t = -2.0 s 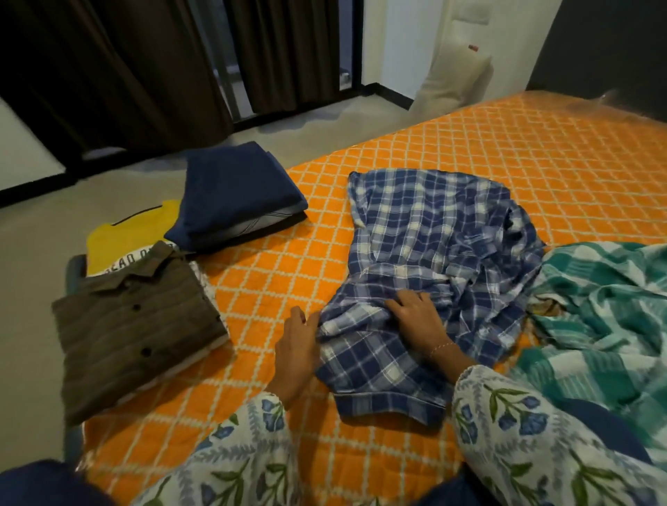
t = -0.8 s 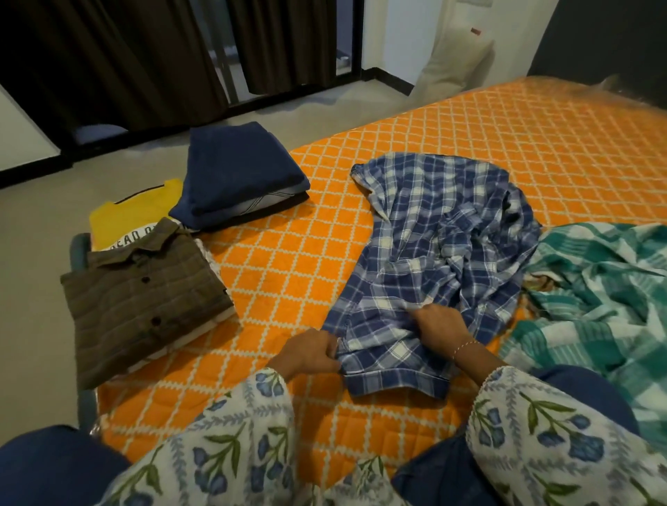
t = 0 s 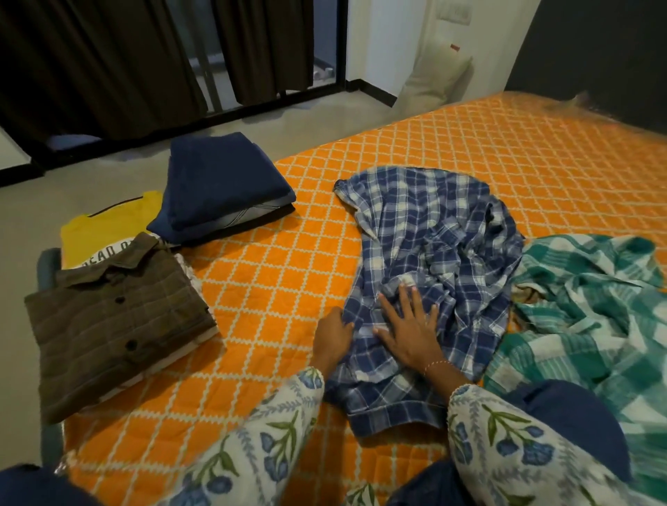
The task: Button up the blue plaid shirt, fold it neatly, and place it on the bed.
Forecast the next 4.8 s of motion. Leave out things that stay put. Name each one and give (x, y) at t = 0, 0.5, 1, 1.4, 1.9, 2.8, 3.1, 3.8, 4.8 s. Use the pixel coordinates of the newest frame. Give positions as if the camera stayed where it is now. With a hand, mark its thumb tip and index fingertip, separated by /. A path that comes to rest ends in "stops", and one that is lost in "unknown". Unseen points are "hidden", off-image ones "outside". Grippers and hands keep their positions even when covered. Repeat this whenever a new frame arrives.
blue plaid shirt: (422, 280) (411, 282) (414, 249) (406, 233) (405, 242) (411, 252) (411, 254) (409, 288) (417, 269)
left hand: (352, 321)/(347, 317) (334, 296)/(328, 282) (346, 208)/(345, 210) (344, 159)/(346, 159) (366, 174)/(361, 180) (337, 237)/(335, 236) (343, 265)/(337, 265) (315, 324)/(305, 325) (436, 196)/(435, 212)
right hand: (372, 327)/(386, 291) (364, 312)/(379, 290) (343, 212)/(349, 201) (355, 182)/(349, 179) (386, 179)/(387, 171) (371, 242)/(376, 243) (393, 246)/(402, 239) (360, 350)/(377, 301) (438, 223)/(434, 221)

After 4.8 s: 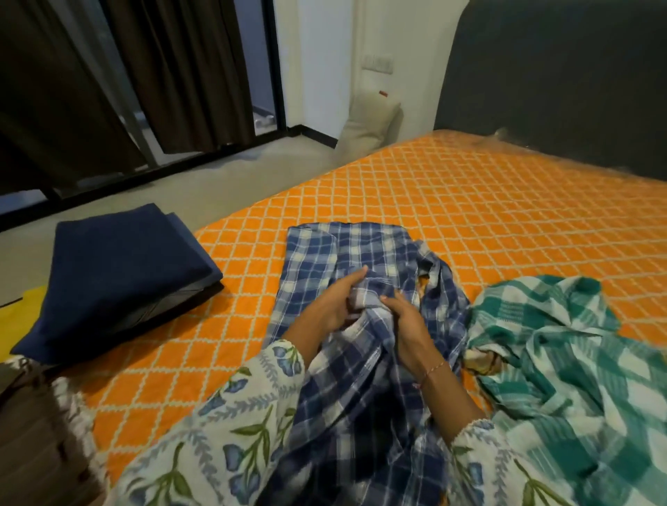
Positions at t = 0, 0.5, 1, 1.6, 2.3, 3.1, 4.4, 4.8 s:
blue plaid shirt: (365, 355) (361, 343) (355, 310) (340, 309) (351, 309) (350, 313) (359, 368) (358, 338)
left hand: (373, 268)/(376, 283) (370, 234)/(378, 234) (335, 210)/(336, 209) (291, 214)/(315, 231) (317, 246)/(305, 251) (311, 259)/(310, 238) (351, 345)/(340, 318) (438, 294)/(440, 298)
right hand: (380, 296)/(378, 290) (405, 239)/(376, 243) (376, 202)/(364, 225) (327, 207)/(315, 209) (339, 240)/(337, 247) (338, 252)/(351, 240) (413, 336)/(425, 321) (435, 316)/(433, 316)

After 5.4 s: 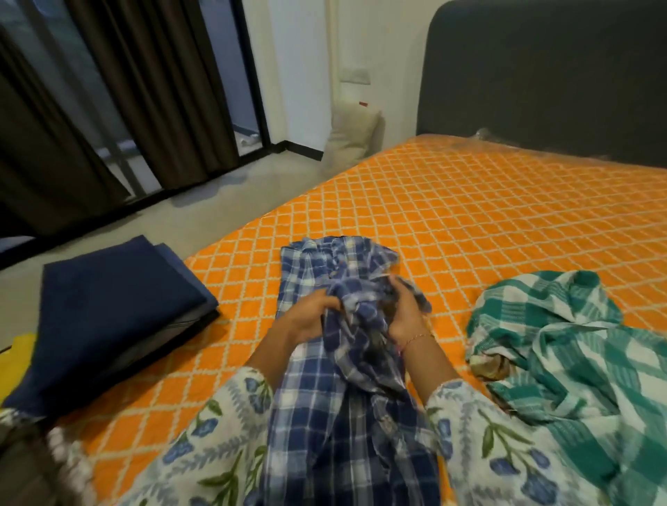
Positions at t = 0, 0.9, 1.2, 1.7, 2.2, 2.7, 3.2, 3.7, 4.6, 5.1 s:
blue plaid shirt: (349, 365) (326, 403) (327, 409) (323, 424) (318, 431) (321, 429) (338, 354) (335, 313) (327, 335) (314, 368)
left hand: (343, 309)/(354, 298) (223, 360)/(216, 398) (305, 392)/(299, 397) (253, 424)/(220, 410) (260, 444)/(222, 400) (332, 475)/(307, 414) (344, 305)/(352, 299) (355, 255)/(342, 262) (316, 295)/(319, 303) (299, 367)/(303, 354)
right hand: (386, 276)/(372, 286) (366, 414)/(364, 408) (339, 448)/(327, 435) outside/(333, 477) (343, 463)/(337, 465) outside/(372, 433) (361, 311)/(369, 303) (349, 227)/(355, 234) (329, 276)/(335, 259) (307, 366)/(317, 330)

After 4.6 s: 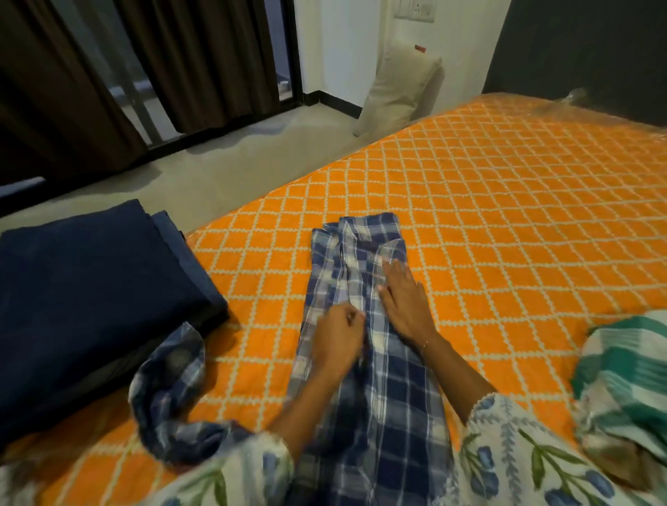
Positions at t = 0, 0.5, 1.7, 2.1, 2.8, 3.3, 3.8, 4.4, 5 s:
blue plaid shirt: (370, 365) (359, 438) (319, 477) (318, 428) (363, 338) (364, 341) (365, 338) (362, 331) (360, 405)
left hand: (360, 310)/(364, 321) (337, 435)/(342, 407) (149, 479)/(194, 427) (254, 291)/(265, 270) (361, 205)/(354, 223) (352, 258)/(345, 265) (360, 272)/(355, 251) (349, 246)/(321, 242) (334, 325)/(329, 309)
right hand: (378, 282)/(386, 258) (354, 456)/(362, 370) (245, 333)/(235, 344) (296, 326)/(267, 349) (372, 209)/(378, 169) (365, 257)/(364, 258) (357, 271)/(371, 248) (378, 246)/(384, 250) (396, 328)/(398, 308)

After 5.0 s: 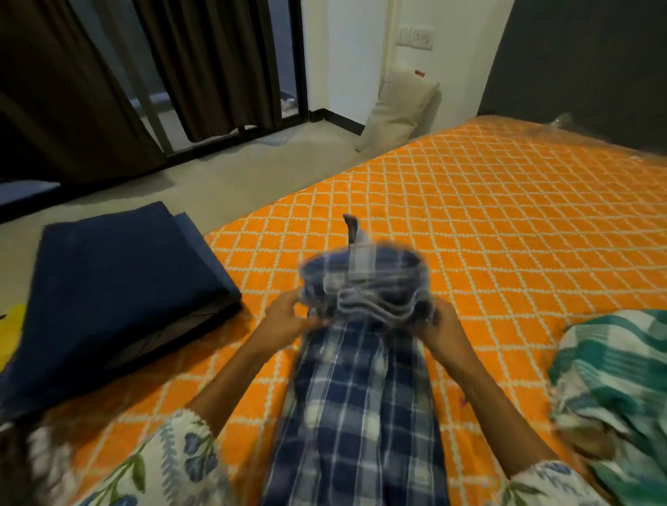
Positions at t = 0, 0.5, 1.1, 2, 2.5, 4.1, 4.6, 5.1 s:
blue plaid shirt: (360, 381) (357, 455) (358, 454) (365, 412) (371, 412) outside outside (395, 460)
left hand: (338, 312)/(334, 299) (299, 377)/(316, 378) (351, 390)/(348, 392) (318, 291)/(320, 308) (379, 306)/(369, 286) outside/(280, 464) outside (331, 376)/(350, 411)
right hand: (392, 315)/(394, 298) (422, 375)/(396, 367) (435, 401)/(426, 403) (424, 297)/(424, 313) (409, 305)/(410, 322) outside/(424, 485) outside (441, 417)/(417, 444)

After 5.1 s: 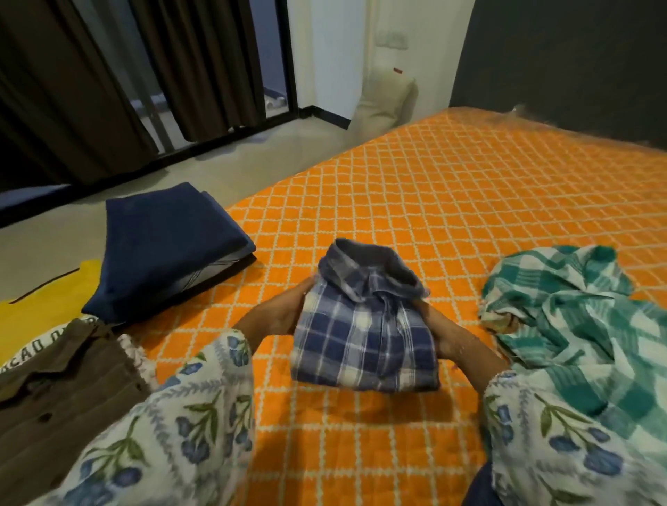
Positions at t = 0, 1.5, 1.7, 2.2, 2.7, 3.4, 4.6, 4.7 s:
blue plaid shirt: (365, 326) (361, 346) (361, 346) (361, 349) (270, 347) (38, 426) hidden hidden
left hand: (322, 276)/(337, 306) (402, 408)/(396, 371) (388, 360)/(380, 322) (321, 335)/(311, 340) (216, 355)/(209, 346) outside (491, 316)/(478, 278) (566, 345)/(541, 304)
right hand: (392, 296)/(379, 315) (411, 299)/(415, 294) (418, 295)/(426, 291) (389, 327)/(391, 327) (294, 325)/(309, 327) (97, 377)/(108, 363) (537, 321)/(558, 294) (563, 331)/(601, 309)

